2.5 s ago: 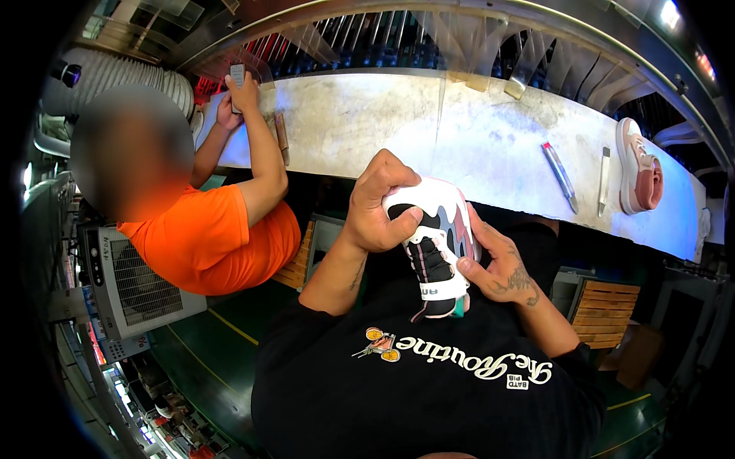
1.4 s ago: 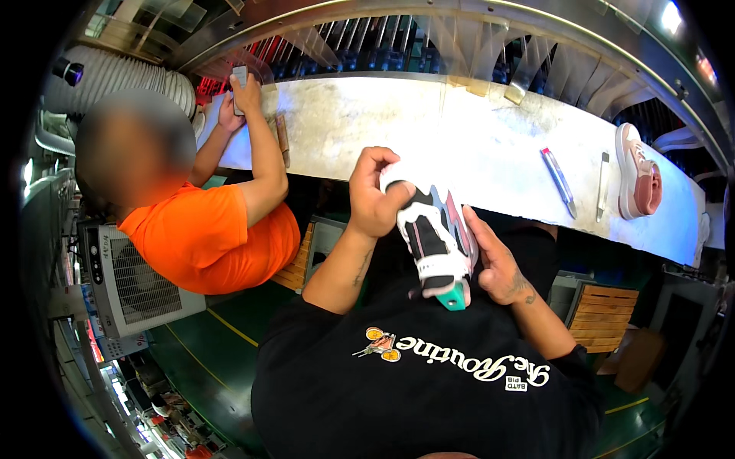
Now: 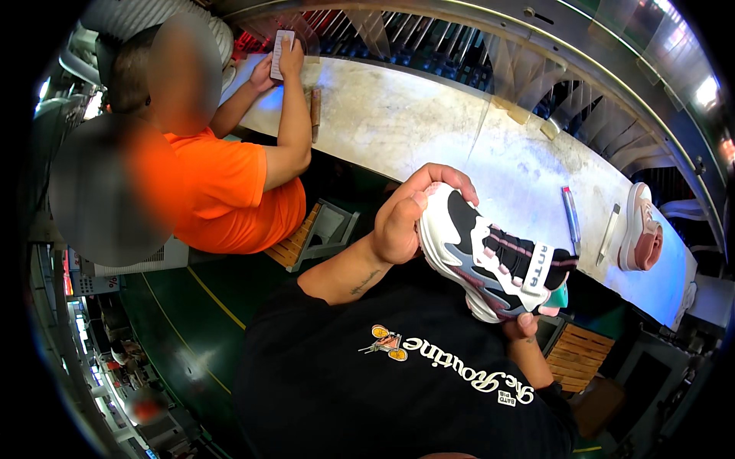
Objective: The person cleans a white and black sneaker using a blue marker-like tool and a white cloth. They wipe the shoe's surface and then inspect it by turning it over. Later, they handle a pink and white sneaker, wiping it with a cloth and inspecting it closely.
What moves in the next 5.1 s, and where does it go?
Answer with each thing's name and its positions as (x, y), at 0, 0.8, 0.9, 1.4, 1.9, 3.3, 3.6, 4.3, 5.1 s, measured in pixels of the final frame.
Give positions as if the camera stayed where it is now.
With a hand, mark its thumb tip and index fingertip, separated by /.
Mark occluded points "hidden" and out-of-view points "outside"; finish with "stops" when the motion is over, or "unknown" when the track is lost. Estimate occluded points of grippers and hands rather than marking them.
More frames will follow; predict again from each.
white and black sneaker: (491, 257) (502, 261) (500, 258) (621, 186) hidden hidden hidden hidden hidden
left hand: (423, 198)/(461, 188) (436, 219)/(473, 196) (437, 212)/(469, 193) (443, 158)/(433, 134) (434, 160)/(424, 140) (428, 148)/(418, 138) (429, 149)/(419, 140) (428, 147)/(419, 139) (420, 142)/(411, 135)
right hand: (521, 313)/(510, 262) (533, 316)/(528, 266) (525, 315)/(520, 266) (635, 242)/(633, 208) unknown

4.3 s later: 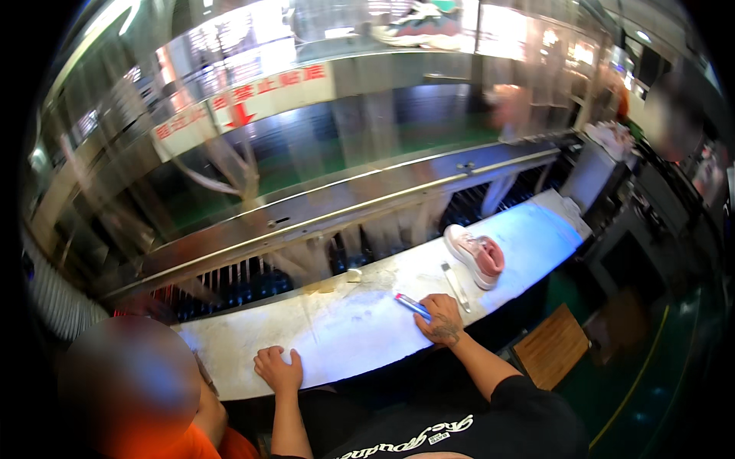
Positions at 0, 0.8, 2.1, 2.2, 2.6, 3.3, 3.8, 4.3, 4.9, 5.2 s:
blue marker with red tip: (416, 308) (412, 307) (418, 308) (414, 308) (423, 302) (422, 299) stops
right hand: (418, 316)/(422, 305) (414, 317)/(418, 306) (421, 314)/(425, 304) (419, 314)/(422, 304) (427, 307)/(429, 297) (428, 305)/(429, 294) stops

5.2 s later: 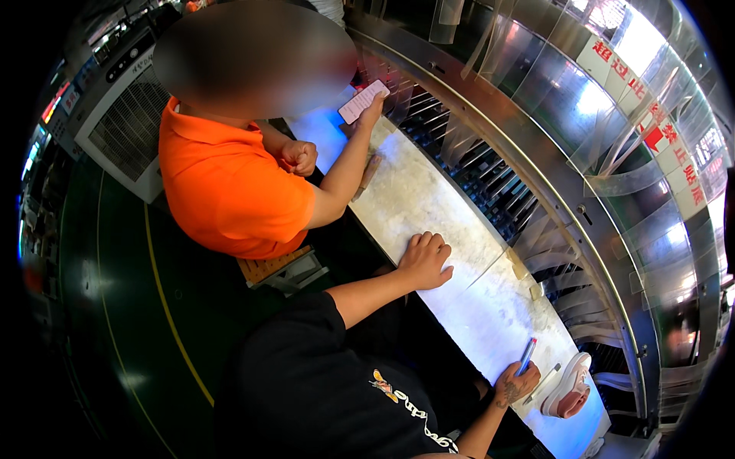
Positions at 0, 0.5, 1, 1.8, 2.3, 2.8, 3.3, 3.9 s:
blue marker with red tip: (526, 358) (526, 358) (523, 380) stops
left hand: (448, 268)/(446, 255) (448, 269)/(446, 255) (255, 273)/(243, 189) outside/(127, 455) (187, 446)/(126, 417) (202, 451)/(139, 414) (210, 453)/(150, 409) (195, 445)/(127, 380)
right hand: (520, 364)/(531, 364) (520, 364)/(532, 363) (605, 389)/(634, 327) outside/(573, 432) (501, 436)/(548, 377) (495, 425)/(538, 369) (497, 420)/(537, 368) (498, 402)/(533, 355)

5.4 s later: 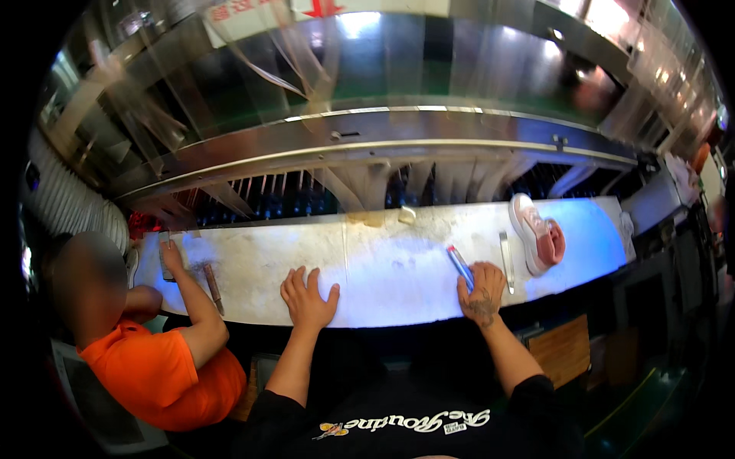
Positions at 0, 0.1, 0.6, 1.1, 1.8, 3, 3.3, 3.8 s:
blue marker with red tip: (463, 270) (460, 267) (458, 262) (459, 265) (461, 265) (460, 262) (471, 248) (467, 252)
left hand: (333, 288)/(315, 271) (329, 289)/(311, 272) (324, 287)/(307, 270) (328, 286)/(310, 270) (331, 287)/(313, 270) (315, 179)/(320, 184) (350, 174)/(322, 168) (349, 181)/(325, 174)
right hand: (463, 280)/(473, 267) (462, 277)/(471, 268) (461, 274)/(471, 266) (459, 276)/(473, 269) (462, 275)/(473, 275) (464, 271)/(473, 274) (471, 258)/(483, 256) (472, 262)/(481, 262)

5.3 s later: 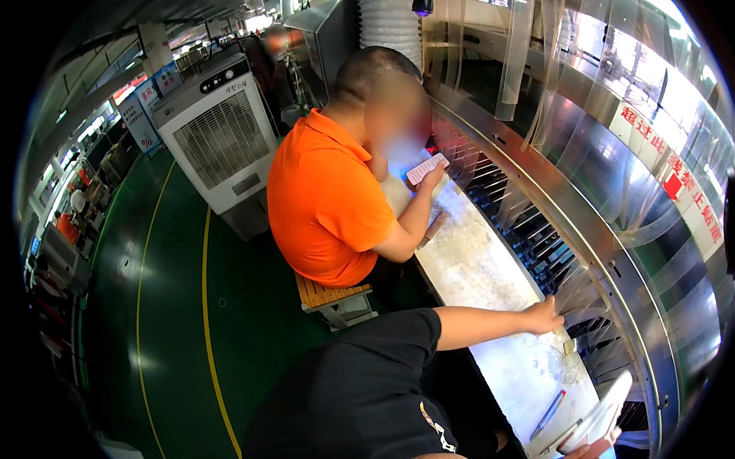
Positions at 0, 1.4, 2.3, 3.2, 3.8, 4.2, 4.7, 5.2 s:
pink and white sneaker: (599, 422) (499, 390) (500, 377) (507, 383) (507, 380) (504, 377) (507, 357) (510, 355)
left hand: (563, 323)/(551, 306) (502, 361)/(501, 355) (521, 359)/(507, 355) (504, 370)/(501, 358) (502, 379)/(505, 356) (509, 363)/(503, 352) (515, 332)/(502, 339) (515, 328)/(499, 339)
right hand: (585, 448)/(602, 454) (490, 387)/(503, 378) (502, 390)/(532, 380) (517, 393)/(538, 385) (521, 389)/(538, 388) (523, 391)/(538, 386) (529, 396)/(523, 391) (527, 397)/(522, 393)

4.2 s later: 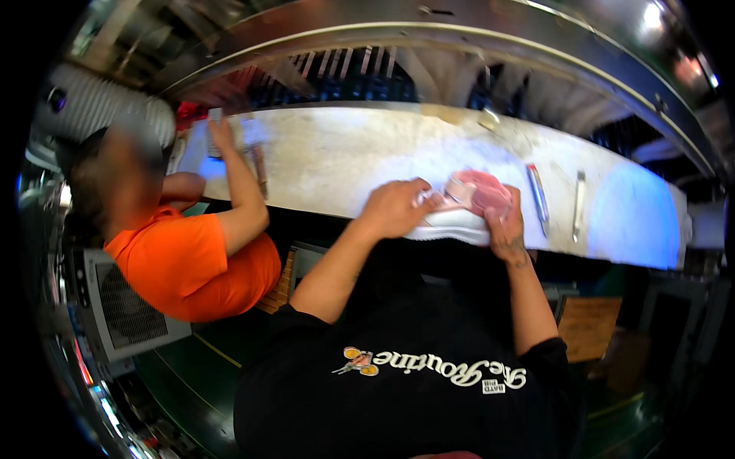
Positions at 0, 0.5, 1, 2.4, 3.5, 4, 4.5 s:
pink and white sneaker: (455, 210) (440, 188) stops
left hand: (439, 200)/(426, 192) (414, 167)/(415, 179) (409, 164)/(412, 184) (417, 168)/(409, 187) stops
right hand: (485, 207)/(497, 186) (499, 202)/(490, 201) (498, 207)/(490, 205) (502, 202)/(493, 190) (493, 207)/(485, 205) stops

